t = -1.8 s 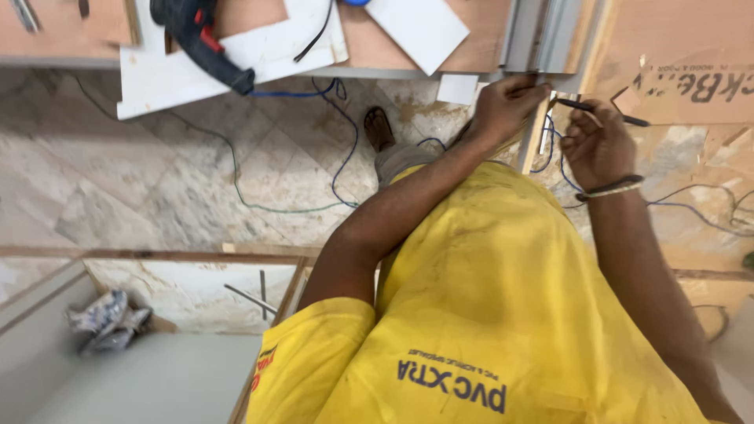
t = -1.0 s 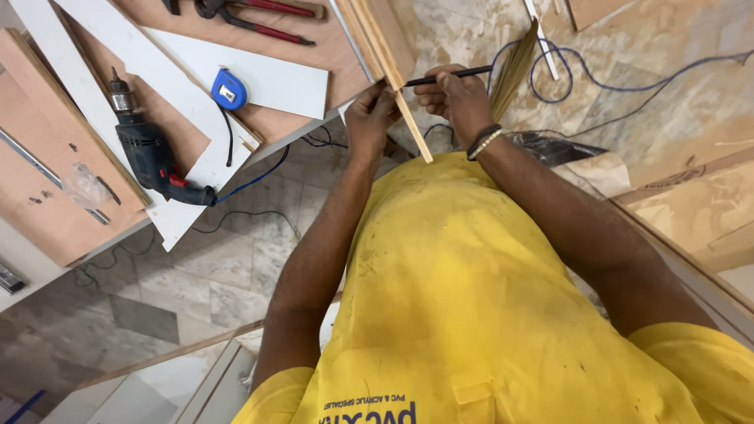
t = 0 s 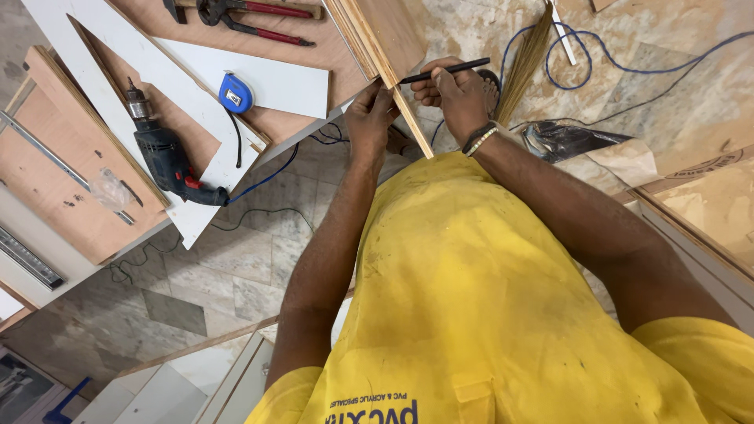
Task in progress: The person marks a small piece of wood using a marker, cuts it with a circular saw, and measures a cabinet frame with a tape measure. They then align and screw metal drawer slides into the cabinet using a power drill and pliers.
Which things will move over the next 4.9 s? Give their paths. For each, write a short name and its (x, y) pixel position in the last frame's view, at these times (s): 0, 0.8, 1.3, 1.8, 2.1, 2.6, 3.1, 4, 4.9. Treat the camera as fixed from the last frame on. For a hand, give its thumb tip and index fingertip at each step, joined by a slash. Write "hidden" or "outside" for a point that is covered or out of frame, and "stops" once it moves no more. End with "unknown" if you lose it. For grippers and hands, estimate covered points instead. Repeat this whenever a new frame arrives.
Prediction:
black marker pen: (445, 69) (444, 71) (443, 68) (444, 70) (445, 69) (476, 59) (680, 51) hidden hidden
narrow plywood strip: (412, 122) (413, 123) (413, 122) (413, 122) (414, 120) (413, 117) (468, 151) outside outside
left hand: (387, 86)/(389, 80) (387, 86)/(391, 81) (387, 86)/(390, 80) (388, 84)/(390, 78) (389, 84)/(391, 77) (386, 88)/(394, 83) (432, 128)/(445, 109) outside outside
right hand: (438, 68)/(425, 72) (439, 68)/(423, 73) (438, 68)/(424, 70) (439, 67)/(425, 69) (440, 67)/(427, 70) (475, 52)/(462, 60) (630, 84)/(635, 63) outside outside

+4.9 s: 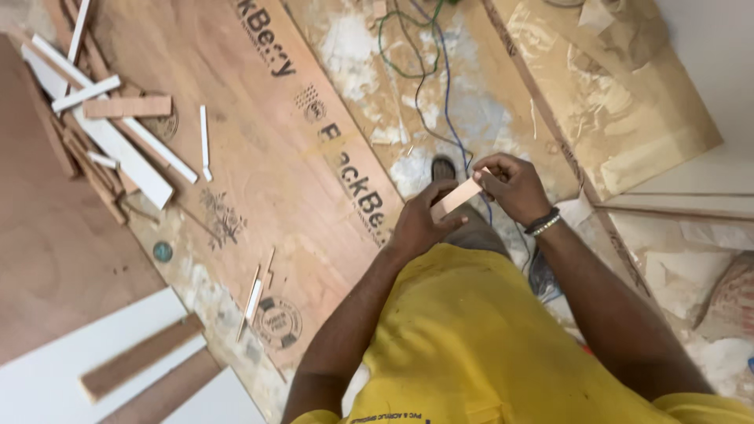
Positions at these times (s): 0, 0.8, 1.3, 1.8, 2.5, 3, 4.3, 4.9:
narrow plywood strip: (458, 196) outside outside outside (416, 19) (413, 27) (380, 30) (385, 27)
green circular saw with white base board: hidden outside outside outside outside (420, 2) (412, 9) (415, 10)
left hand: (464, 217)/(457, 185) outside outside outside (421, 21)/(414, 19) (421, 23)/(412, 26) (393, 22)/(391, 27) (396, 20)/(393, 22)
right hand: (477, 177)/(475, 173) outside (453, 7)/outside (434, 24)/(439, 23) (425, 34)/(431, 28) (428, 30)/(420, 29) outside outside

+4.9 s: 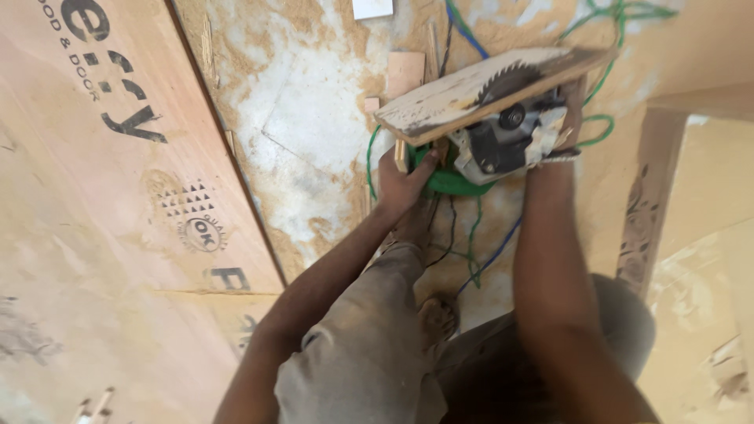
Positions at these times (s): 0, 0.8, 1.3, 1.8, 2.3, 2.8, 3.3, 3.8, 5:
narrow plywood strip: (401, 154) (412, 140) (500, 152) (411, 167) (504, 46) (516, 58) (517, 67) (519, 67) (527, 65)
green circular saw with white base board: (495, 115) (470, 124) (509, 105) (496, 105) (492, 111) (495, 110) (491, 122) (490, 121) (479, 122)
left hand: (434, 155)/(426, 144) (435, 148)/(420, 130) (496, 177)/(477, 152) (426, 170)/(409, 148) (491, 52)/(480, 41) (501, 59)/(504, 46) (492, 59)/(485, 56) (496, 60)/(486, 57) (499, 64)/(506, 54)
right hand: (572, 78)/(570, 54) (550, 73)/(531, 61) (571, 104)/(557, 89) (476, 181)/(478, 179) (437, 166)/(475, 154) (431, 175)/(446, 165) (433, 179)/(452, 170) (433, 181)/(442, 172) (418, 180)/(439, 170)

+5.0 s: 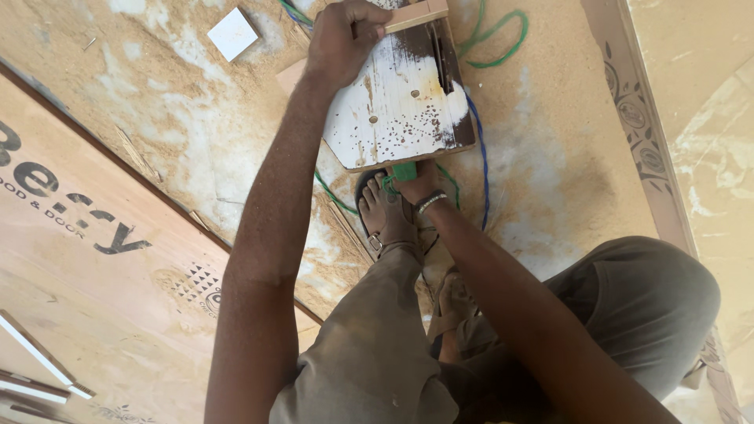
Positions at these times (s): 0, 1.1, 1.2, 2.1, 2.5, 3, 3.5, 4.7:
left hand: (383, 30)/(384, 16) (382, 32)/(382, 22) (381, 30)/(379, 21) (380, 37)/(381, 26) (382, 36)/(383, 27) (382, 39)/(383, 29) stops

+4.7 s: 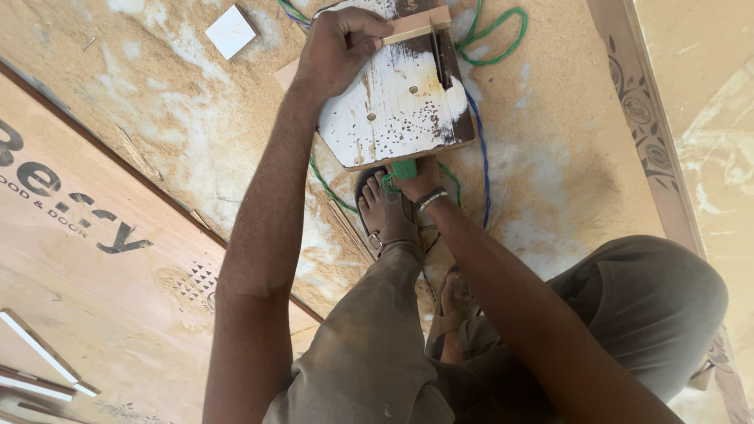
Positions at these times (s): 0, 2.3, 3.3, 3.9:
narrow plywood strip: (412, 26) (296, 92) stops
left hand: (382, 42)/(385, 30) (309, 114)/(295, 102) (336, 159)/(322, 135) (336, 156)/(322, 135)

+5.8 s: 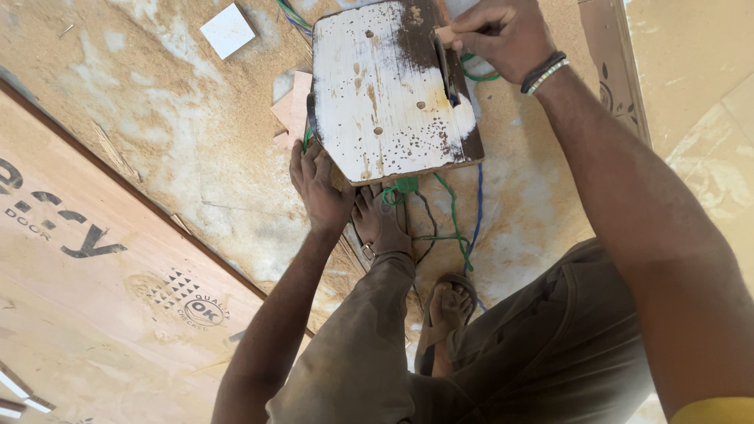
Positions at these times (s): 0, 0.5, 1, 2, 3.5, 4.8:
small square plywood block: (445, 37) (445, 39) (473, 17) hidden outside outside
right hand: (460, 35)/(459, 29) (462, 37)/(460, 31) (482, 26)/(479, 12) unknown

